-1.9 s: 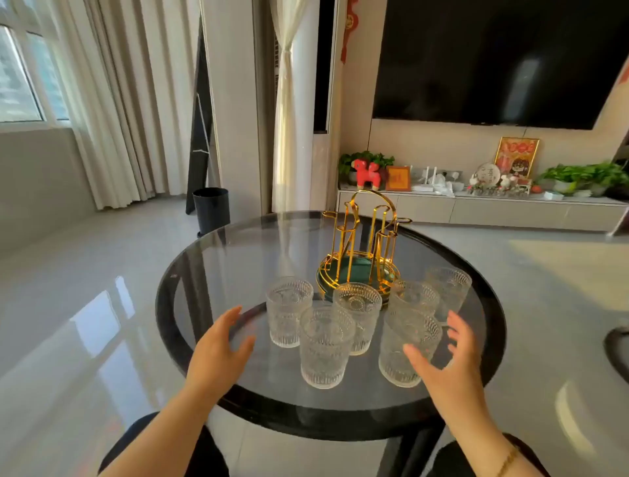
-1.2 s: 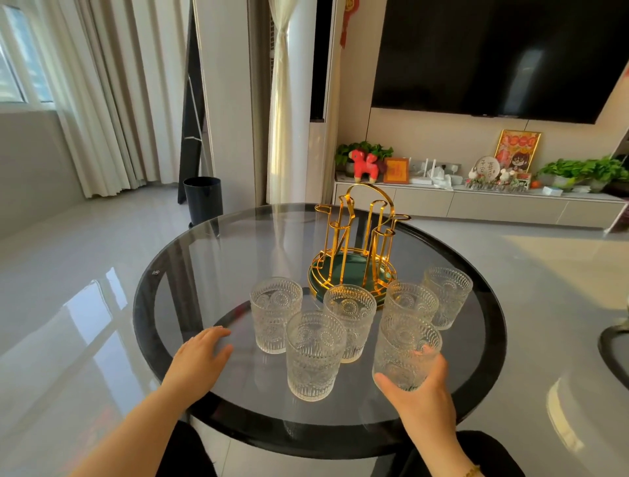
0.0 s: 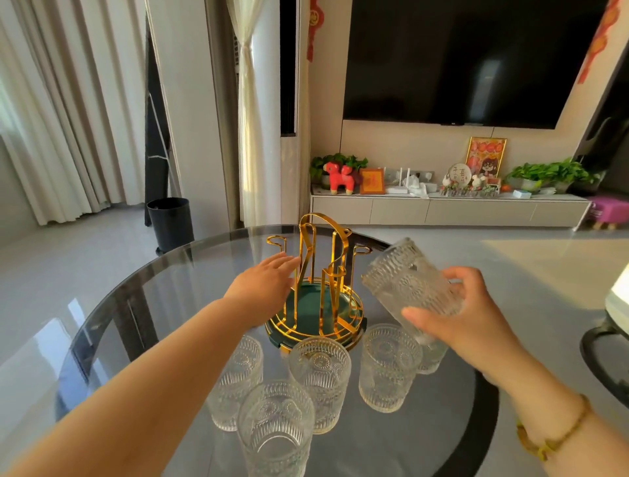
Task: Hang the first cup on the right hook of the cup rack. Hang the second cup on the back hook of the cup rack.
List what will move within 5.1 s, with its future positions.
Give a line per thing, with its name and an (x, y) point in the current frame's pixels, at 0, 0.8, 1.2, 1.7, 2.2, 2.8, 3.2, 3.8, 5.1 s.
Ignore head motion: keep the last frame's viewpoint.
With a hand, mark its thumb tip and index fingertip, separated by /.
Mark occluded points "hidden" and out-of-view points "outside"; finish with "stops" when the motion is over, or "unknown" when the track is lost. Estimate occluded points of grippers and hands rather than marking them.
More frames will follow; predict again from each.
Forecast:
ribbed clear glass cup: (411, 289) (336, 264) (330, 277) (327, 292) (326, 298) (313, 298) stops
ribbed clear glass cup: (277, 431) (277, 431) (277, 431) (277, 431) (277, 431) (277, 431) (278, 434) (320, 439) (371, 226)
gold cup rack with green base: (316, 285) (305, 286) (304, 285) (303, 286) (303, 285) (307, 290) (304, 290) (304, 292) (298, 287)
left hand: (293, 274)/(299, 250) (276, 274)/(293, 254) (276, 273)/(294, 253) (276, 274)/(293, 254) (274, 272)/(290, 254) (283, 279)/(288, 257) (279, 282)/(286, 256) (274, 282)/(283, 257) (276, 258)/(276, 243)
right hand: (398, 311)/(433, 272) (321, 268)/(340, 220) (313, 280)/(320, 226) (308, 291)/(328, 244) (307, 289)/(337, 242) outside/(309, 437) outside/(298, 400) outside/(333, 419) (355, 211)/(376, 180)

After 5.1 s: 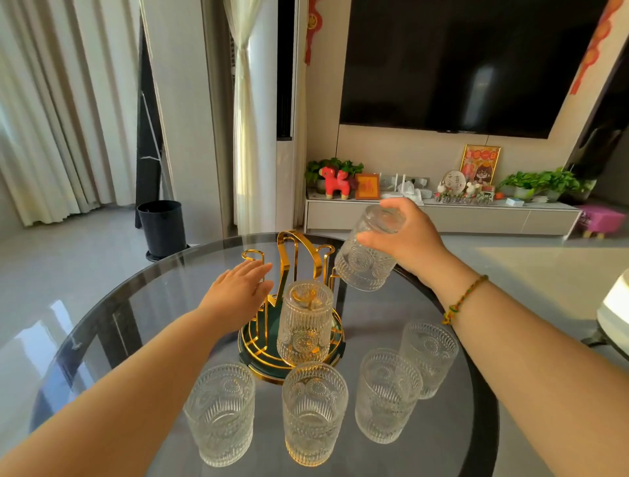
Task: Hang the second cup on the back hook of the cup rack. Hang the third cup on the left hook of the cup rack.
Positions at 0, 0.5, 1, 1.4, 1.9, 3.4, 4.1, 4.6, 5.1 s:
ribbed clear glass cup: (371, 248) (343, 278) (342, 291) (343, 291) (300, 314) stops
ribbed clear glass cup: (314, 413) (314, 413) (314, 413) (314, 413) (314, 413) (356, 361) (422, 323) (415, 291) (355, 260)
left hand: (270, 277)/(271, 260) (268, 282)/(277, 264) (269, 281)/(277, 265) (267, 280)/(274, 265) (185, 351)/(193, 325) (267, 278)/(263, 257) (310, 256)/(291, 226) (276, 257)/(285, 223) (285, 252)/(288, 223)
right hand: (355, 232)/(376, 198) (323, 270)/(339, 232) (321, 282)/(334, 248) (330, 282)/(352, 246) (332, 462)/(352, 429) (333, 405)/(361, 349) (414, 345)/(438, 312) (408, 298)/(435, 267) (348, 260)/(369, 217)

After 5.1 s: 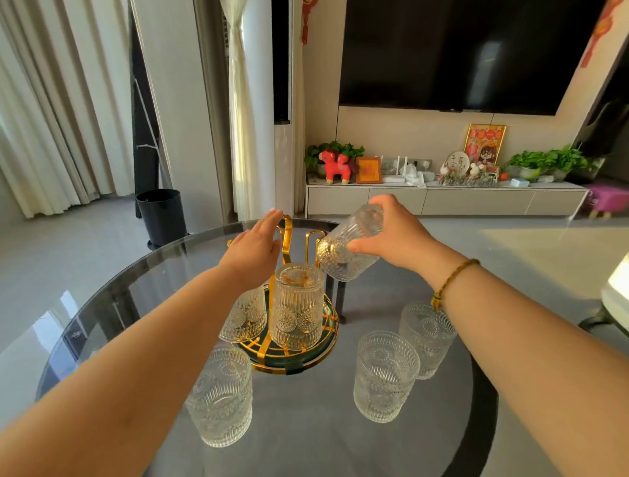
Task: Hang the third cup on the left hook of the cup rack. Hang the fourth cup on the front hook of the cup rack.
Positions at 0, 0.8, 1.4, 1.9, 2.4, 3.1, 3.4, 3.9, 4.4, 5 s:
ribbed clear glass cup: (352, 243) (332, 276) (328, 273) (280, 313) stops
ribbed clear glass cup: (385, 377) (385, 377) (385, 377) (385, 377) (384, 377) (380, 377) (402, 349) (406, 327) (401, 294) (353, 255)
left hand: (279, 236)/(282, 207) (278, 235)/(280, 204) (274, 230)/(278, 201) (322, 310)/(328, 274) (316, 437)/(319, 396) (317, 444)/(328, 410) (300, 313)/(314, 300) (263, 226)/(262, 228) (260, 226)/(264, 226) (247, 237)/(276, 206)
right hand: (344, 244)/(365, 198) (314, 272)/(314, 230) (316, 266)/(323, 227) (395, 350)/(414, 316) (361, 416)/(400, 368) (352, 406)/(388, 367) (375, 370)/(406, 340) (394, 343)/(410, 317) (402, 301)/(423, 282) (348, 253)/(371, 207)

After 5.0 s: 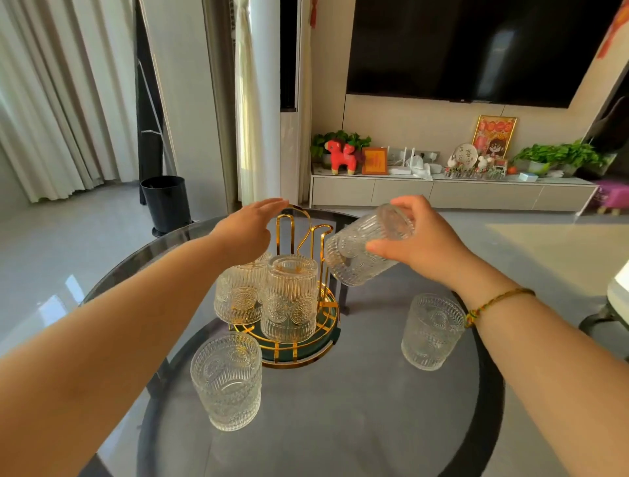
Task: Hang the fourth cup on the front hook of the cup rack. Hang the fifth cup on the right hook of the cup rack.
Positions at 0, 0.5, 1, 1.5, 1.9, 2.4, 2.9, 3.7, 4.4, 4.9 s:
ribbed clear glass cup: (369, 245) (339, 268) (335, 280) (244, 285) stops
ribbed clear glass cup: (432, 331) (432, 331) (432, 331) (432, 331) (432, 331) (433, 327) (428, 331) (422, 329) (387, 256) (338, 260)
gold cup rack with green base: (285, 288) (284, 289) (285, 289) (286, 289) (289, 291) (312, 296) (323, 306) (300, 283) (289, 287) (285, 287)
left hand: (258, 225)/(287, 194) (256, 231)/(286, 193) (257, 233)/(285, 193) (283, 229)/(297, 190) (319, 219)/(303, 210) (344, 222)/(335, 226) (358, 231)/(319, 199) (312, 219)/(309, 193) (276, 210)/(293, 204) (263, 224)/(292, 199)
right hand: (362, 242)/(385, 197) (323, 266)/(331, 219) (316, 274)/(322, 234) (366, 291)/(384, 248) (415, 353)/(458, 324) (401, 348)/(438, 332) (397, 353)/(432, 332) (409, 350)/(433, 328) (381, 249)/(399, 204) (324, 251)/(331, 213)

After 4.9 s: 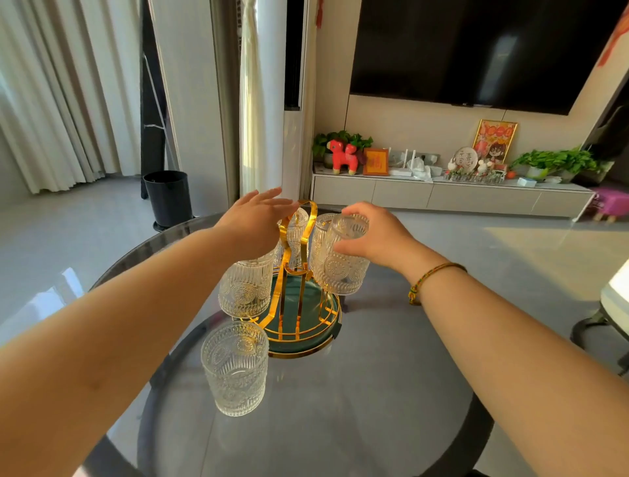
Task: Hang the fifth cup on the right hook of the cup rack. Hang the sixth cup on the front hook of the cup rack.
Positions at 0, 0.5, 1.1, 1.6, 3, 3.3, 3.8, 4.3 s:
ribbed clear glass cup: (344, 254) (336, 278) (326, 294) stops
ribbed clear glass cup: (235, 368) (235, 368) (235, 368) (238, 367) (321, 278) (308, 247) (293, 283) (288, 296)
left hand: (272, 218)/(300, 195) (282, 226)/(299, 195) (210, 284)/(218, 257) (185, 376)/(187, 348) (203, 373)/(200, 346) stops
right hand: (330, 245)/(337, 209) (320, 267)/(327, 236) (299, 319)/(307, 287) (213, 418)/(251, 341) (313, 280)/(340, 216) (288, 241)/(309, 183) (271, 279)/(285, 231) (267, 286)/(283, 243)

